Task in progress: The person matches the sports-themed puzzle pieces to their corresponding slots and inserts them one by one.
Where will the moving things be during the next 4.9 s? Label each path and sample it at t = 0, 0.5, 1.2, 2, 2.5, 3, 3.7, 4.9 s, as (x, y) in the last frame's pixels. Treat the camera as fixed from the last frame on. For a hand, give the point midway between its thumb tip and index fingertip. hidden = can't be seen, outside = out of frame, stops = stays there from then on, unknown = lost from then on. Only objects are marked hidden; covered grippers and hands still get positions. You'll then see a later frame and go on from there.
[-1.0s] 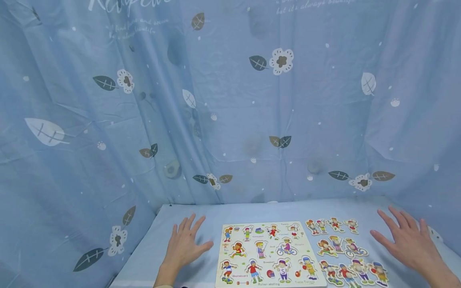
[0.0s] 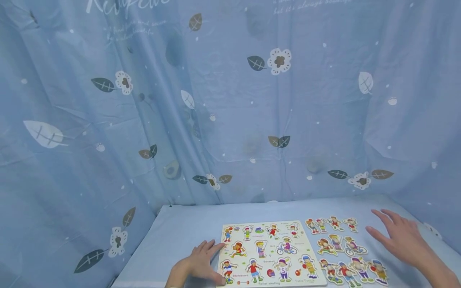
basketball player puzzle piece: (311, 226) (311, 226) (311, 226) (311, 226) (310, 223) (310, 223) (287, 221) (239, 230)
right hand: (369, 219) (346, 225) (317, 224) (308, 227) (310, 229) (308, 228) (284, 226) (235, 237)

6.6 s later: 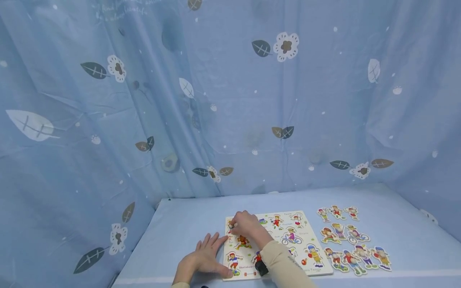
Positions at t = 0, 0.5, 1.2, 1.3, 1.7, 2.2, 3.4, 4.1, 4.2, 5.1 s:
right hand: (229, 230) (232, 225) (249, 224) (252, 223) (264, 220) (279, 214) (320, 216) (321, 219) (321, 218) (311, 217)

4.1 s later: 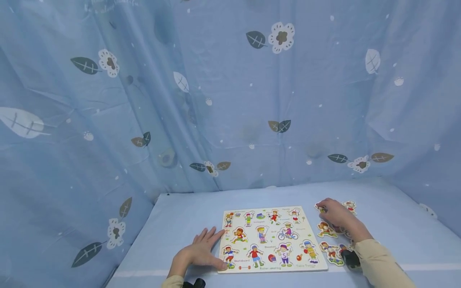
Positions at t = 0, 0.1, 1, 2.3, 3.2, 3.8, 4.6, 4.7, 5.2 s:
green-shirted athlete puzzle piece: (321, 209) (321, 209) (312, 207) (276, 207) (249, 217) stops
right hand: (318, 212) (318, 212) (308, 210) (271, 210) (245, 218) (245, 221) stops

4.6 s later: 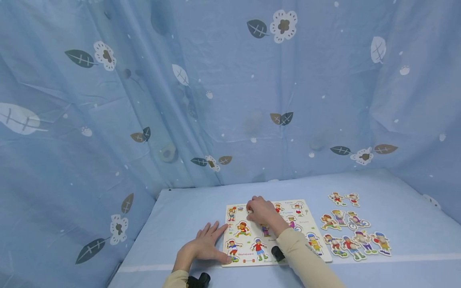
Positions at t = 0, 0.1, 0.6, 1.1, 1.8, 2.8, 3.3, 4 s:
right hand: (245, 214) (245, 214) (246, 216) (246, 216) (250, 214) (276, 197) (300, 194) (322, 196)

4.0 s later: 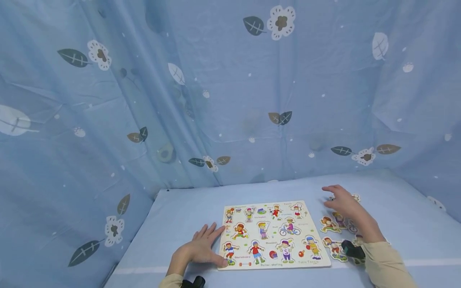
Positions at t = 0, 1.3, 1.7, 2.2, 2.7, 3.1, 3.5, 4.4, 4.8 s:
red-shirted soccer player puzzle piece: hidden (336, 200) (336, 198) (335, 195) (330, 192) (326, 190) (315, 190) (286, 203) (281, 207)
right hand: (322, 197) (336, 202) (336, 200) (332, 197) (328, 195) (322, 193) (311, 192) (284, 205) (277, 211)

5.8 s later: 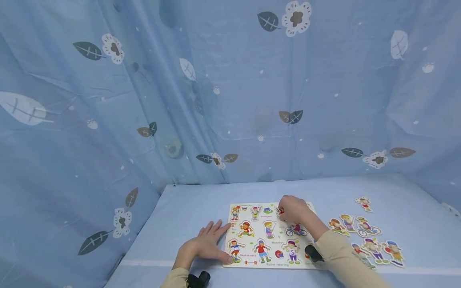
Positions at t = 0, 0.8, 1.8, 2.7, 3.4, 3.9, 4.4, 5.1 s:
right hand: (281, 217) (278, 217) (289, 206) (308, 195) (342, 191) (355, 193) (360, 198) (362, 205)

